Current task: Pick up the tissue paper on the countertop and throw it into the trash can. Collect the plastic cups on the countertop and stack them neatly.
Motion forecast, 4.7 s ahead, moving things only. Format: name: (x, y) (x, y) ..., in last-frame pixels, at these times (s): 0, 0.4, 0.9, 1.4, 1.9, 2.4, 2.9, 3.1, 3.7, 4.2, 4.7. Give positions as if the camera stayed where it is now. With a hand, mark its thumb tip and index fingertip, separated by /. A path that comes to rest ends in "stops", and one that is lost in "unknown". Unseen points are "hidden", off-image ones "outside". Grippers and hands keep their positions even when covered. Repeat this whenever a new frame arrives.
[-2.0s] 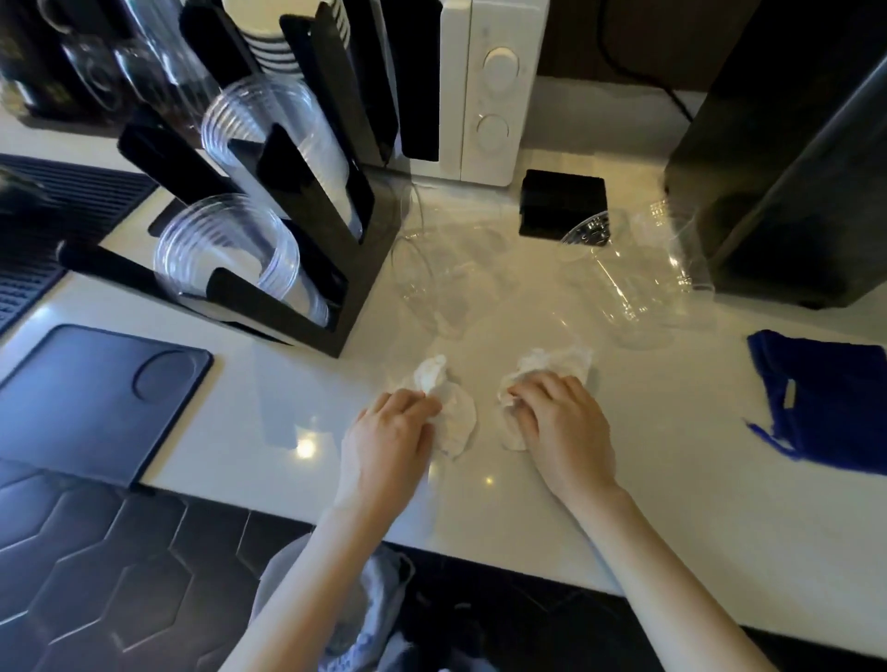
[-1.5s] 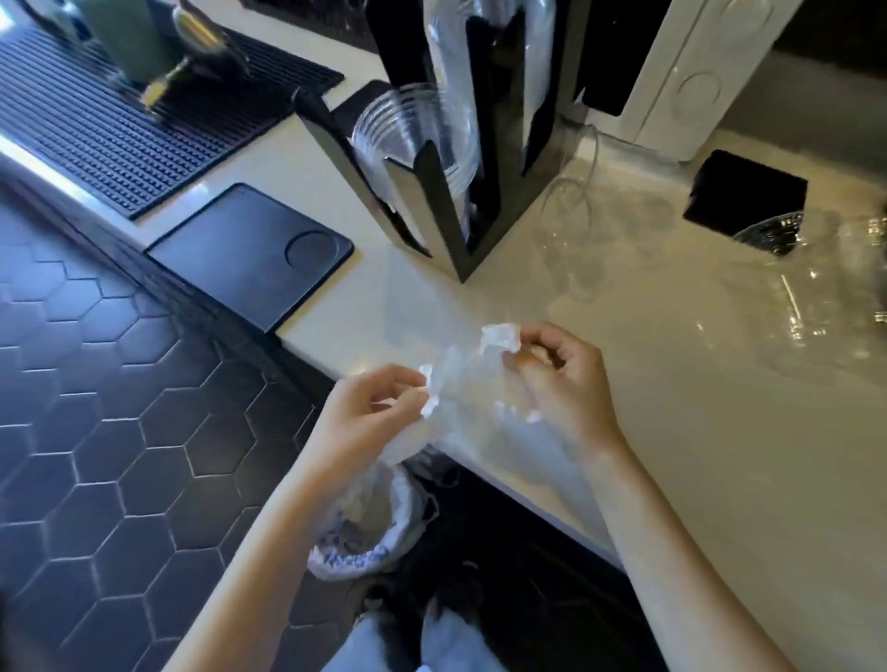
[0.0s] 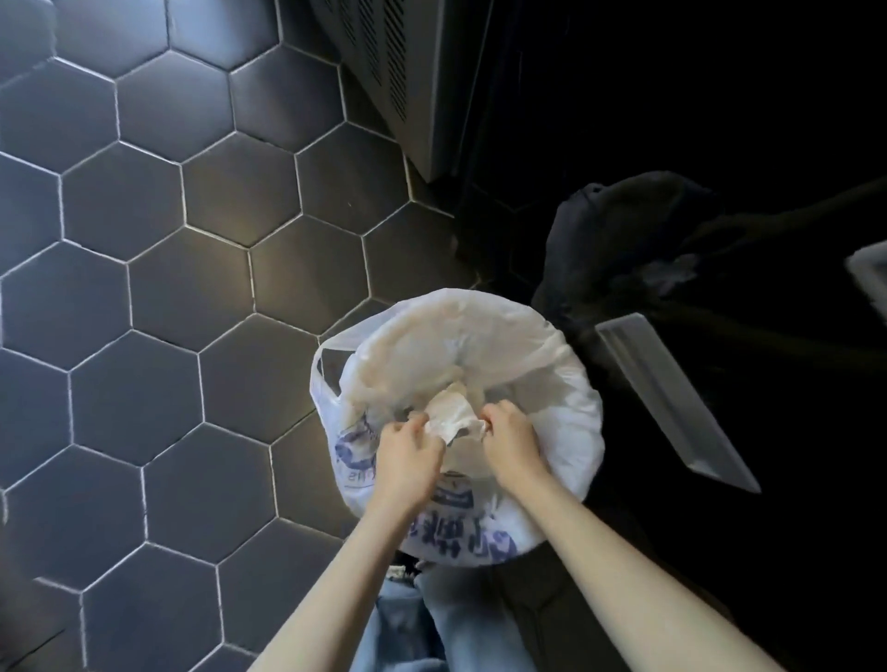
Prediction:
small crumpled white tissue: (442, 414) (436, 416) (457, 472) (457, 472) hidden hidden hidden hidden hidden hidden hidden
larger crumpled white tissue: (464, 418) (469, 426) (498, 468) (498, 468) hidden hidden hidden hidden hidden hidden hidden
left hand: (433, 437)/(427, 415) (447, 434)/(431, 417) (581, 394)/(555, 468) unknown
right hand: (488, 424)/(477, 427) (486, 440)/(478, 422) (710, 517)/(654, 563) unknown

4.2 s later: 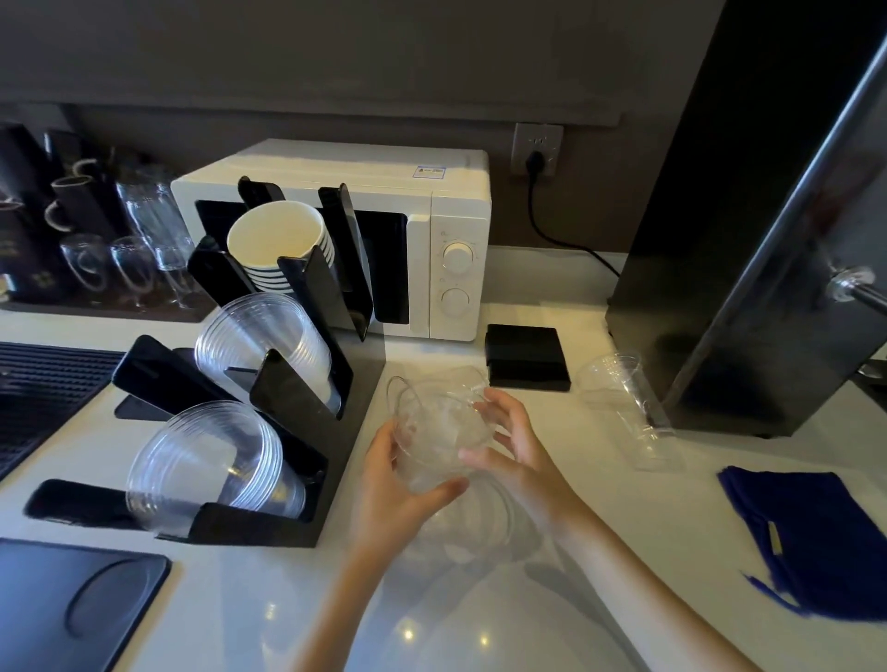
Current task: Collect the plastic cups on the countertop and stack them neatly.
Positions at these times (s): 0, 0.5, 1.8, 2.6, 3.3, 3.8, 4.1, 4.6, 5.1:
clear plastic cup: (434, 452) (416, 458) (444, 450) (521, 450) (522, 444) (512, 444) (513, 444) (499, 438) (487, 424)
clear plastic cup: (443, 430) (419, 447) (447, 442) (531, 442) (528, 438) (518, 438) (519, 437) (505, 431) (491, 418)
clear plastic cup: (432, 391) (432, 391) (451, 429) (530, 434) (527, 429) (516, 429) (518, 429) (502, 424) (488, 410)
clear plastic cup: (626, 395) (626, 395) (626, 395) (624, 390) (557, 359) (542, 368) (534, 394) (508, 416) (492, 404)
left hand: (470, 486)/(425, 418) (449, 493)/(397, 422) (477, 465)/(437, 405) (558, 464)/(518, 396) (558, 476)/(521, 406) (547, 476)/(504, 409) (545, 474)/(502, 412) (538, 468)/(489, 410) (529, 453)/(451, 355)
right hand: (460, 455)/(475, 386) (482, 415)/(451, 369) (479, 409)/(475, 393) (623, 427)/(663, 408) (556, 416)/(553, 385) (544, 420)/(575, 352) (574, 412)/(553, 397) (541, 414)/(556, 365) (534, 395)/(520, 356)

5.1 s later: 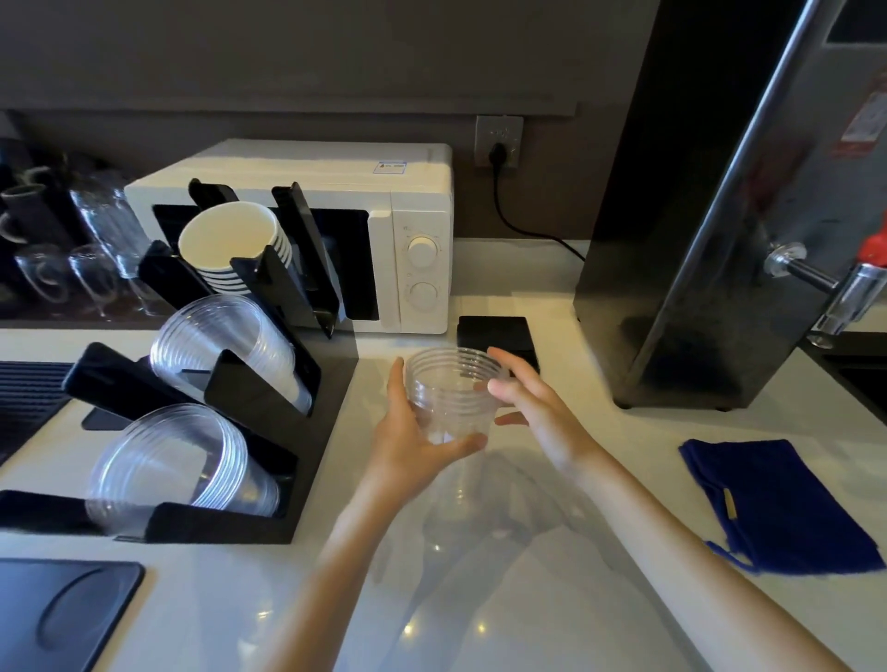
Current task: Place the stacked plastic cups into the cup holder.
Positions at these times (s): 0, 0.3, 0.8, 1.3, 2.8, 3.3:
clear plastic cup: (455, 413) (385, 347) (24, 368) (22, 458) (150, 462) (155, 462)
clear plastic cup: (455, 406) (384, 338) (18, 353) (16, 451) (149, 458) (154, 459)
clear plastic cup: (455, 399) (383, 329) (12, 338) (10, 444) (146, 455) (151, 456)
clear plastic cup: (455, 392) (371, 316) outside outside (93, 472) (101, 472)
left hand: (489, 437)/(411, 347) (441, 371)/(310, 241) (124, 374)/outside (78, 526)/outside (74, 452)/(106, 450) (76, 461)/(94, 453)
right hand: (488, 380)/(477, 344) (431, 287)/(412, 248) (26, 244)/(69, 147) (28, 477)/(54, 327) (205, 448)/(203, 449) (214, 452)/(224, 446)

